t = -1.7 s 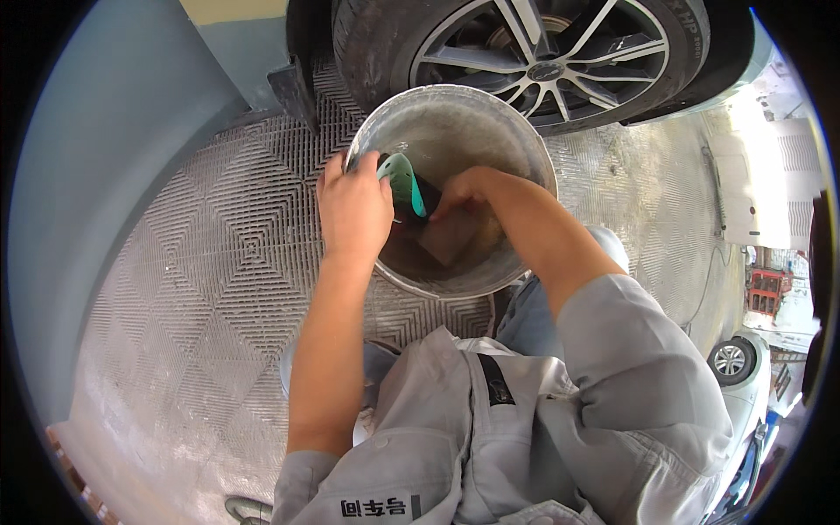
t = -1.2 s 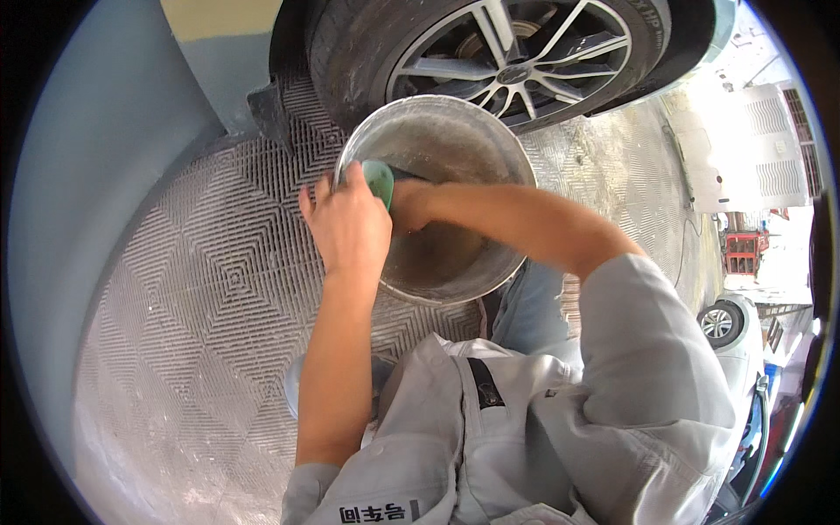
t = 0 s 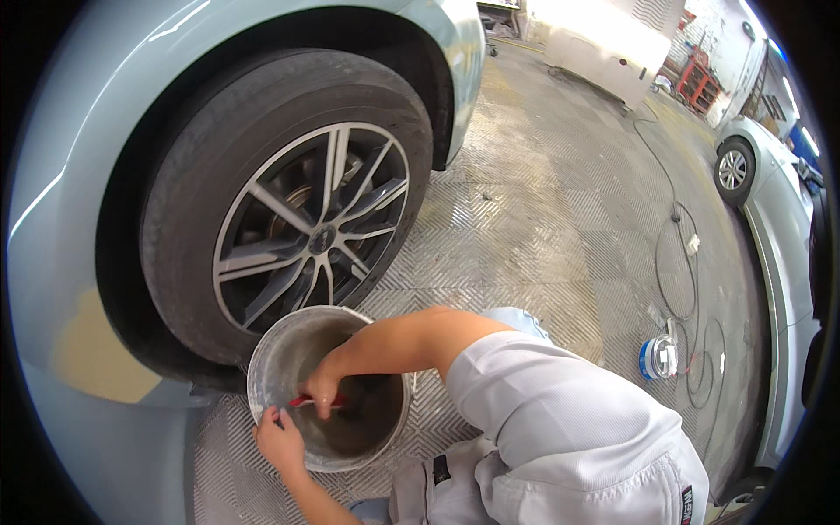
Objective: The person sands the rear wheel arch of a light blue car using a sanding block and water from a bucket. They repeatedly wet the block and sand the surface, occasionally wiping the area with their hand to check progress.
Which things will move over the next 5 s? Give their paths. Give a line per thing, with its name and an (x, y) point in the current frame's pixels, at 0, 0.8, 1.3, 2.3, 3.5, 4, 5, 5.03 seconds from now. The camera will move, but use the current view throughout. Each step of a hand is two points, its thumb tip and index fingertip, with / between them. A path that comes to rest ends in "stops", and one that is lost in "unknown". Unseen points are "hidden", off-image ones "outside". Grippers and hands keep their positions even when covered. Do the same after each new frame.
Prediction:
red sanding pad: (319, 402) (372, 258) (477, 69) (447, 57) (451, 54) (448, 33) (449, 41) (447, 43)
left hand: (283, 416)/(273, 410) (272, 436)/(262, 430) (276, 445)/(266, 438) (276, 445)/(265, 438) (275, 449)/(268, 442) (278, 445)/(268, 438) stops
right hand: (326, 425)/(319, 408) (395, 269)/(364, 259) (462, 78)/(468, 70) (441, 69)/(446, 58) (434, 54)/(443, 39) (437, 49)/(443, 30) (437, 53)/(449, 36) (435, 54)/(447, 36)

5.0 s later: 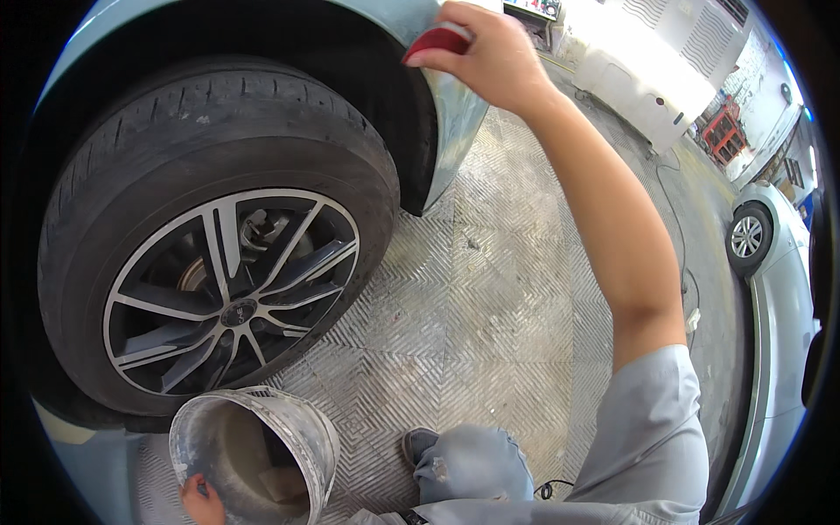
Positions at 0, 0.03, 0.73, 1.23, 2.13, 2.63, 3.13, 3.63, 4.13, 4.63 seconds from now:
red sanding pad: (438, 42) (435, 45) (454, 98) (446, 89) (464, 99) (455, 106) (422, 62) outside outside outside
right hand: (413, 61)/(441, 33) (411, 62)/(437, 34) (428, 103)/(455, 85) (422, 95)/(456, 84) (433, 109)/(458, 89) (433, 118)/(458, 97) (406, 69)/(435, 55) (344, 22)/outside (316, 14)/outside (337, 4)/outside

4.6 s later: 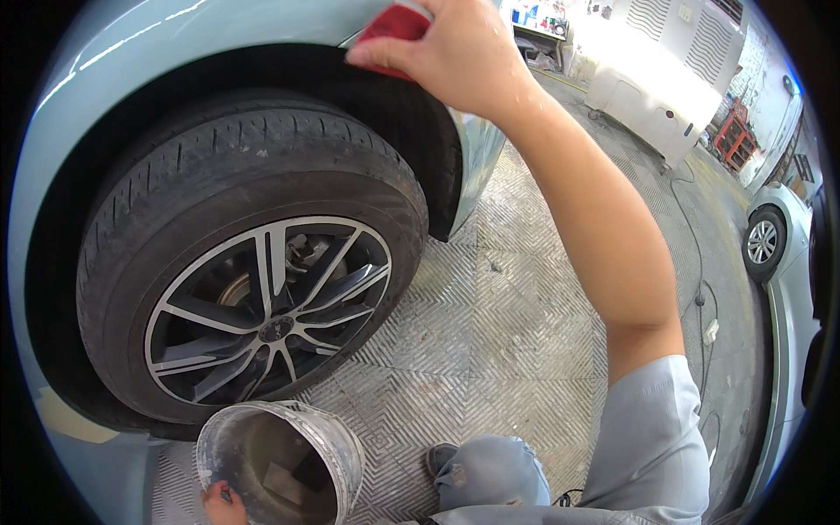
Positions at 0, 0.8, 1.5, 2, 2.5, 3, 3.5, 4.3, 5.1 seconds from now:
red sanding pad: (392, 33) (387, 12) (388, 17) (393, 14) (379, 21) (404, 37) (390, 33) (410, 46) (449, 65)
right hand: (372, 55)/(405, 37) (363, 43)/(393, 27) (349, 45)/(377, 15) (353, 56)/(379, 19) (360, 65)/(373, 25) (373, 64)/(387, 23) (363, 56)/(395, 32) (367, 59)/(402, 33) (423, 90)/(465, 57)

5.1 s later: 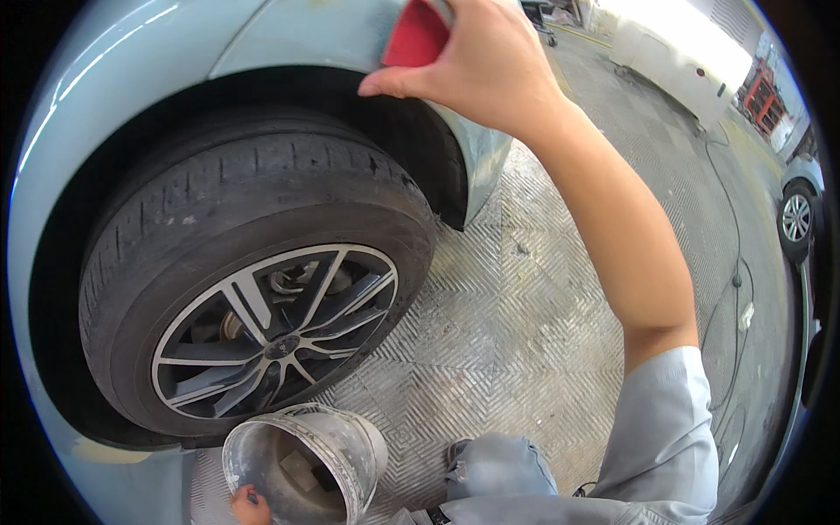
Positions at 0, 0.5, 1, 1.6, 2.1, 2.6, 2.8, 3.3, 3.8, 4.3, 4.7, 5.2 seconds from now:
red sanding pad: (416, 37) (477, 110) (469, 81) (460, 90) (465, 116) (383, 57) (217, 361) (320, 445) (322, 453) (324, 462) (325, 469) (325, 469)
green perforated sandpaper disc: hidden hidden hidden hidden hidden hidden hidden hidden hidden hidden (292, 447) (273, 471)
left hand: (258, 495)/(249, 487) (254, 496)/(247, 487) (254, 496)/(248, 488) (254, 496)/(247, 487) (254, 495)/(248, 486) (260, 496)/(253, 487) (262, 492)/(254, 483) (267, 481)/(262, 470) (276, 482)/(273, 477) (274, 483)/(271, 472) (271, 482)/(262, 472) (260, 479)/(254, 470)
right hand: (385, 76)/(438, 21) (441, 136)/(484, 84) (423, 116)/(472, 63) (425, 119)/(448, 77) (435, 128)/(453, 93) (342, 89)/(371, 50) (246, 366)/(241, 335) (305, 443)/(302, 439) (352, 431)/(354, 419) (322, 470)/(312, 457) (292, 463)/(290, 438) (282, 483)/(255, 452)

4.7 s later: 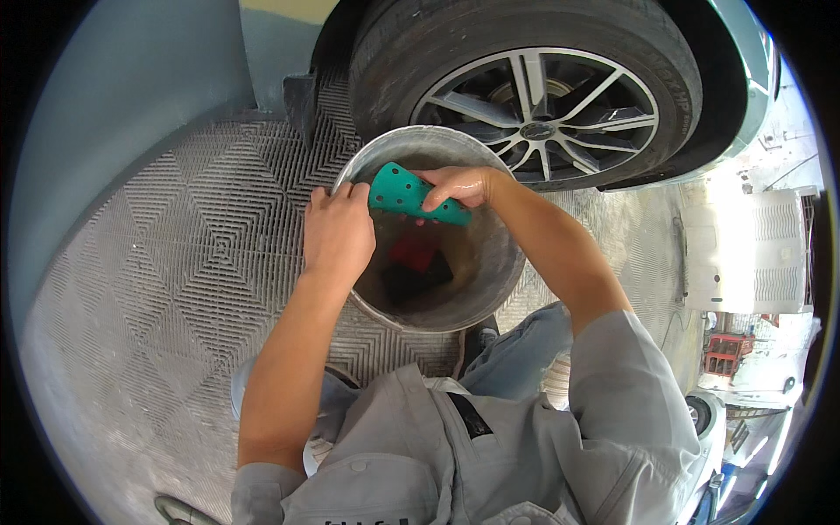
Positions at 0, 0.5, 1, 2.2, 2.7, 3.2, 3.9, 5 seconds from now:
green perforated sandpaper disc: (415, 196) (428, 198) (428, 211) (481, 167) (688, 197) (729, 139) (730, 145) (736, 148)
left hand: (359, 210)/(362, 192) (410, 193)/(382, 180) (404, 199)/(396, 184) (401, 212)/(394, 201) (351, 246)/(340, 227) (331, 251)/(322, 240) (316, 256)/(308, 246) (323, 259)/(312, 252)
right hand: (421, 208)/(395, 188) (429, 218)/(410, 164) (425, 218)/(413, 190) (484, 165)/(471, 149) (688, 199)/(687, 197) (724, 131)/(731, 131) (722, 134)/(732, 145) (730, 138)/(737, 150)

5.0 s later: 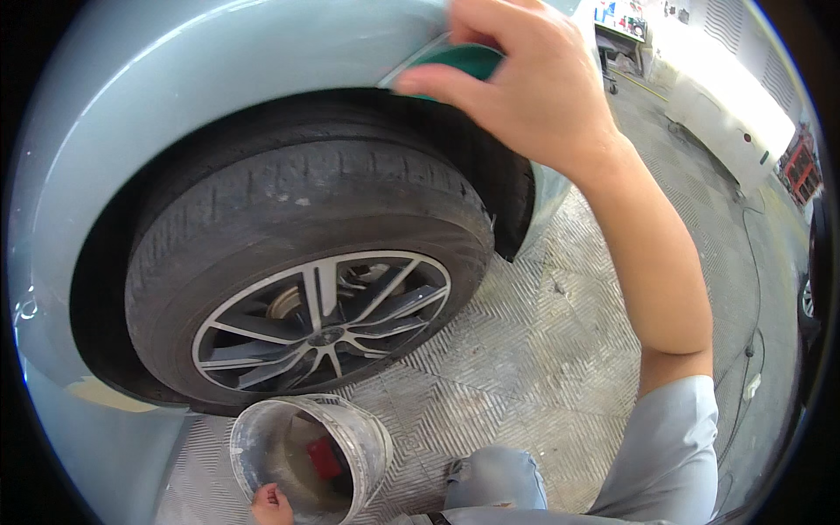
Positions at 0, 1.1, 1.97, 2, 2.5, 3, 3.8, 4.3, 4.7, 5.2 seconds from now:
green perforated sandpaper disc: (453, 64) (454, 70) (453, 73) (432, 70) (439, 62) (460, 69) (358, 59) (361, 60) (379, 53) (352, 53)
right hand: (405, 85)/(467, 56) (411, 81)/(463, 61) (400, 93)/(440, 68) (397, 94)/(440, 67) (422, 84)/(477, 61) (402, 81)/(463, 56) (353, 81)/(400, 52) (343, 82)/(388, 47) (370, 86)/(424, 47) (338, 86)/(392, 46)

